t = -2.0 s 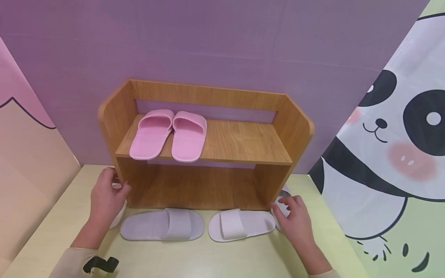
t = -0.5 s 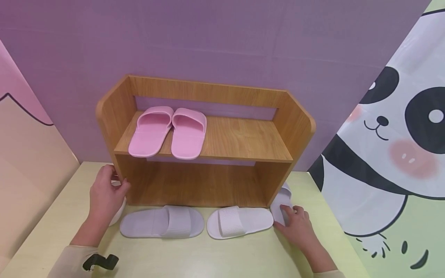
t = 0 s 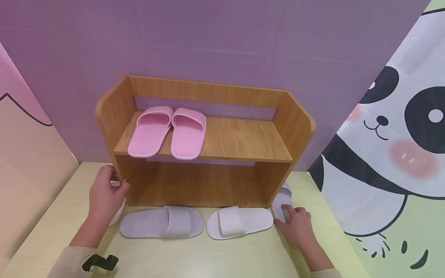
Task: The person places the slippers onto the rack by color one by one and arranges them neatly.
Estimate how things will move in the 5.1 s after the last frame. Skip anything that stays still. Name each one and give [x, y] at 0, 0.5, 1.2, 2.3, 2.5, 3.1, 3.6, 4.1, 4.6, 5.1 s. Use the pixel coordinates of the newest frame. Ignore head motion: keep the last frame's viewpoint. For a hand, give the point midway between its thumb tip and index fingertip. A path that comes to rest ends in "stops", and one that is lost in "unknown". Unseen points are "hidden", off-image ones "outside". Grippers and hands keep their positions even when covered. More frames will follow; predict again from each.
lavender-gray slipper: [282, 203] [283, 202] [293, 188] [314, 168] [319, 163] [333, 152] [338, 144] [325, 139] [301, 138] [285, 138]
right hand: [285, 210] [286, 209] [295, 199] [312, 186] [315, 185] [327, 177] [331, 172] [320, 169] [301, 168] [288, 167]

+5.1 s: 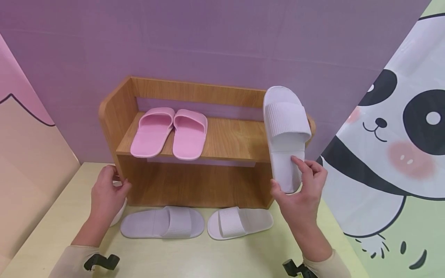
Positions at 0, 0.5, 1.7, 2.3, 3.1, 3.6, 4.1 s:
lavender-gray slipper: [286, 139] [274, 141] [272, 141] [269, 143] stops
right hand: [288, 168] [281, 166] [278, 161] [277, 159] [276, 156] [278, 159] [290, 167]

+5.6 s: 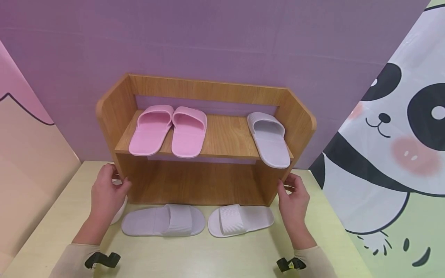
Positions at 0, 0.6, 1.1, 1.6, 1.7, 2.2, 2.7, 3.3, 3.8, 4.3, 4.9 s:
lavender-gray slipper: [163, 221] [163, 221] [163, 221] [163, 221] [163, 221] [164, 220] [164, 221] [167, 223] [167, 222] [172, 211] [187, 206]
left hand: [137, 174] [136, 174] [138, 180] [151, 211] [154, 215] [161, 220] [160, 221] [161, 226] [163, 226] [168, 216] [181, 211]

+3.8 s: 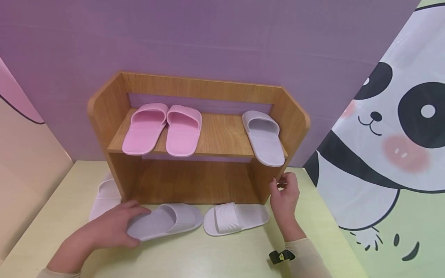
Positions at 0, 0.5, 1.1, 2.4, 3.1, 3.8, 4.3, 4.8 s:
lavender-gray slipper: [162, 222] [167, 211] [182, 205] [202, 170] [212, 136] [219, 129] [223, 131] [225, 133]
left hand: [158, 225] [163, 215] [175, 211] [193, 185] [211, 154] [221, 139] [227, 142] [231, 141]

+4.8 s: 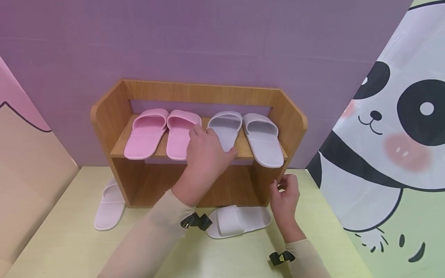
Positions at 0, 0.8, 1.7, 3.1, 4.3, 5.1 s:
left hand: [230, 143] [234, 151] [240, 156] [213, 166] [132, 204] [131, 205]

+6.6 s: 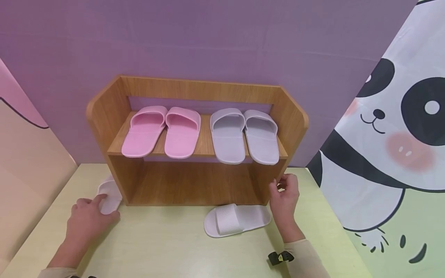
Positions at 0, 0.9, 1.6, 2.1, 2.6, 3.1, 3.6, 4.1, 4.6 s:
pale pinkish-white slipper: [109, 195] [100, 180] [92, 166] [81, 157] [73, 155] [63, 154] [84, 154] [115, 159] [144, 169]
left hand: [124, 201] [115, 191] [109, 181] [101, 177] [95, 176] [87, 178] [103, 178] [128, 182] [148, 189]

